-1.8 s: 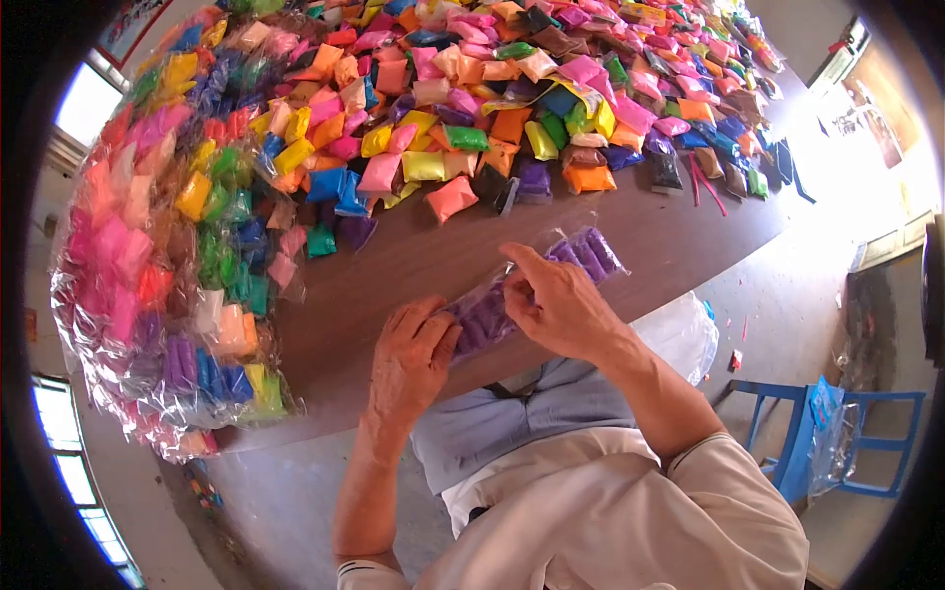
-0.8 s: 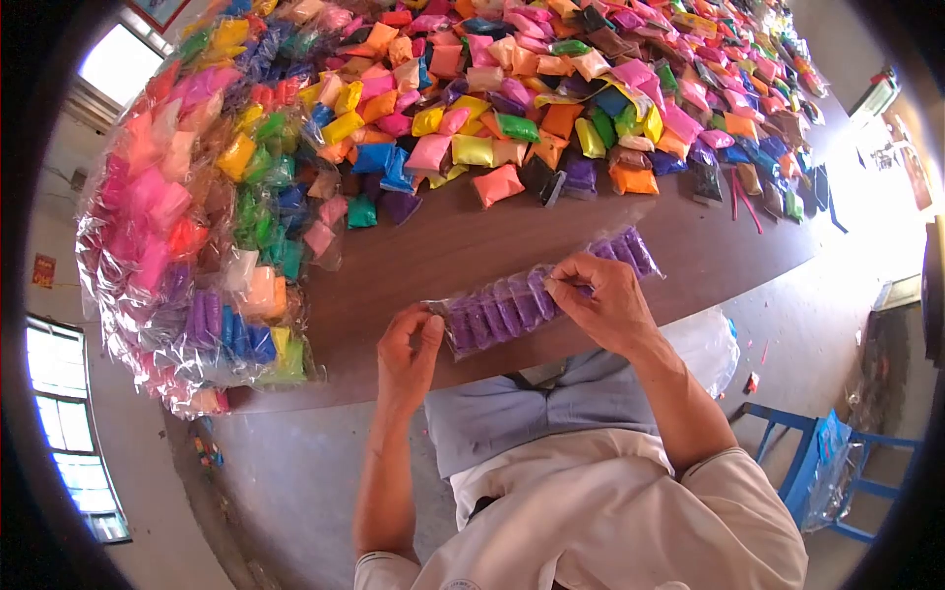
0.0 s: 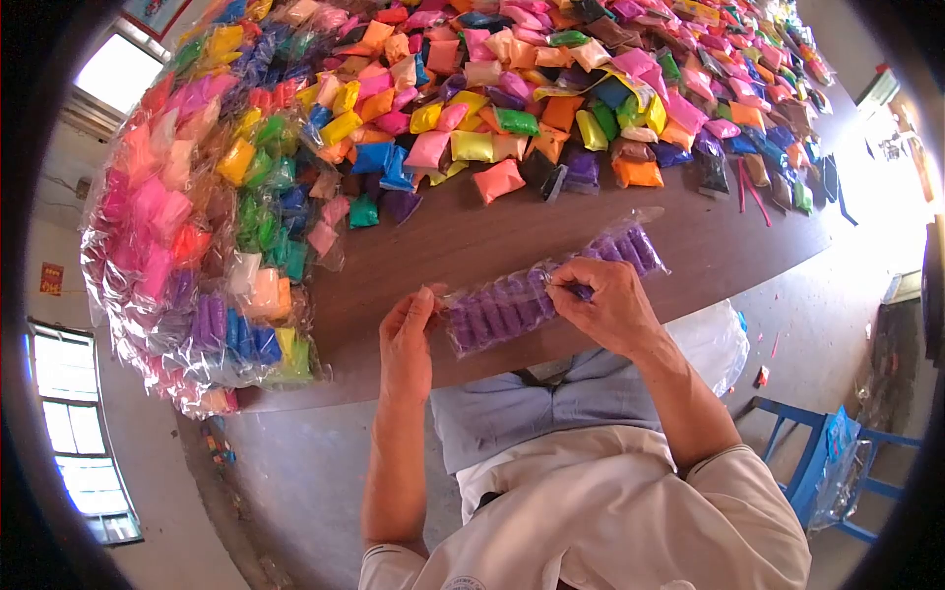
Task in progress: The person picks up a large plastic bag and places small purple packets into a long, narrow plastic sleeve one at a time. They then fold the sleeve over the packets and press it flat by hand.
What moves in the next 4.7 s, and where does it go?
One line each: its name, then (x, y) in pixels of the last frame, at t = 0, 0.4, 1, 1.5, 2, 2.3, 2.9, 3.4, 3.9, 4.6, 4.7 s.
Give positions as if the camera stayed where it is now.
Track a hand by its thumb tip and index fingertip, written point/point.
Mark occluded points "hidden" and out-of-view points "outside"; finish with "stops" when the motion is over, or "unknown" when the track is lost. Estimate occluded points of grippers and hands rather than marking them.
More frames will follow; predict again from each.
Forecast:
left hand: (420, 292)/(441, 289) (425, 286)/(448, 285) (425, 275)/(450, 276) (420, 284)/(435, 297) (413, 296)/(437, 314) (407, 292)/(434, 303) (413, 287)/(431, 286) (415, 287)/(431, 289) (424, 293)/(435, 291) (442, 323)/(442, 324) (442, 325)/(444, 325)
right hand: (558, 291)/(558, 284) (557, 294)/(559, 287) (561, 295)/(559, 287) (560, 294)/(558, 287) (555, 292)/(559, 286) (557, 293)/(561, 289) (557, 293)/(561, 287) (558, 292)/(561, 288) (557, 293)/(560, 287) (553, 285)/(557, 264) (557, 286)/(562, 249)

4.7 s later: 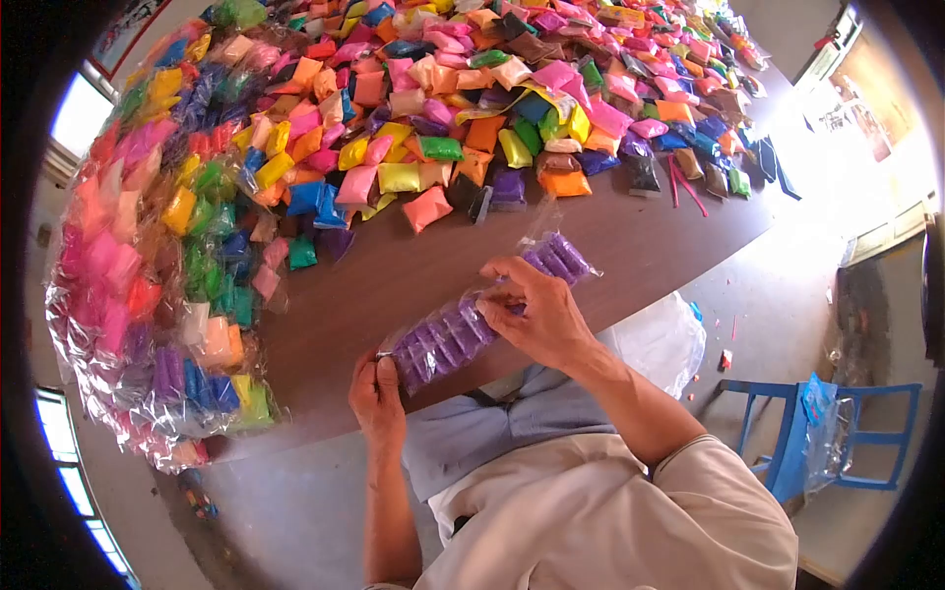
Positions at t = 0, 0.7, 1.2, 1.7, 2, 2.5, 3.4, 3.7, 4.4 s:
right hand: (489, 307)/(490, 270) (580, 196)/(584, 207) (550, 211)/(558, 211) (541, 195)/(543, 204) (547, 189)/(547, 203) (562, 209)/(555, 201) (572, 233)/(561, 215) (591, 228)/(587, 206) (502, 349)/(492, 309)

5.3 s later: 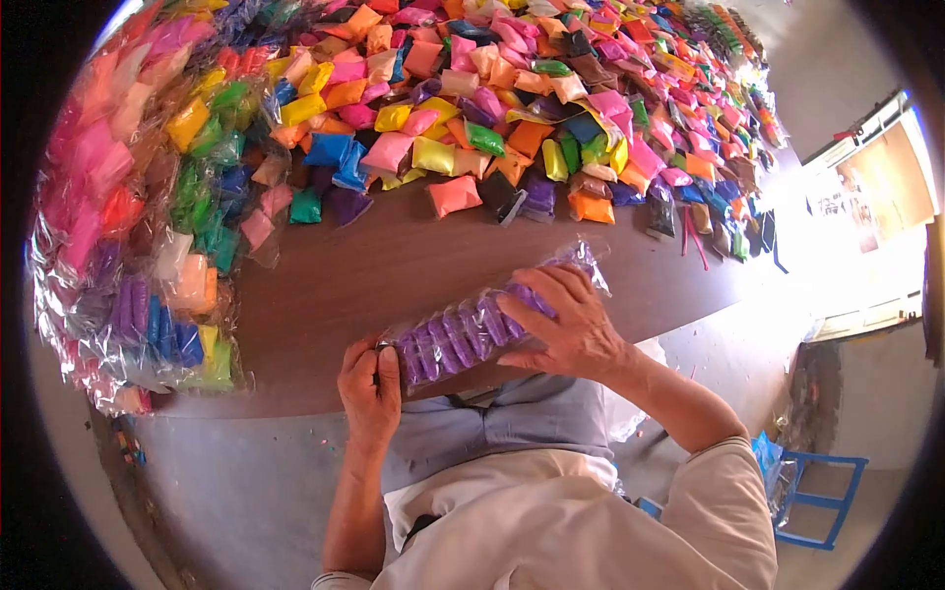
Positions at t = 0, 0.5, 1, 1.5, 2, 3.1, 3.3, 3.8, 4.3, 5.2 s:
clear plastic sleeve of purple packets: (493, 316) (486, 312) (469, 307) (490, 277) (491, 279) (508, 330) (507, 333) (508, 337) (508, 335) (511, 324)
left hand: (391, 348)/(388, 358) (372, 346)/(378, 345) (360, 346)/(375, 340) (366, 347)/(379, 344) (365, 343)/(376, 340) (396, 388)/(423, 418) (401, 388)/(423, 416) (401, 391)/(418, 416) (394, 370)/(411, 395) (391, 363)/(406, 389)
right hand: (511, 357)/(511, 303) (501, 342)/(500, 302) (476, 303)/(502, 296) (486, 233)/(501, 227) (461, 318)/(448, 243) (494, 376)/(453, 322) (498, 379)/(454, 328) (484, 378)/(456, 332) (496, 335)/(475, 300) (614, 291)/(614, 300)

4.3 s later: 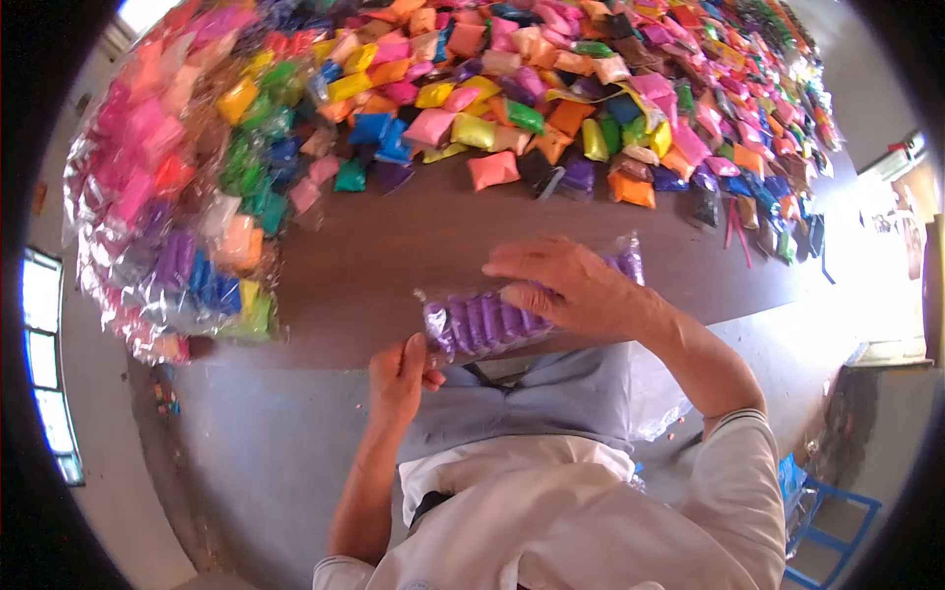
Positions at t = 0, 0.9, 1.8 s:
right hand: (512, 303)/(496, 268) (645, 275)/(646, 286) (624, 270)/(631, 273)

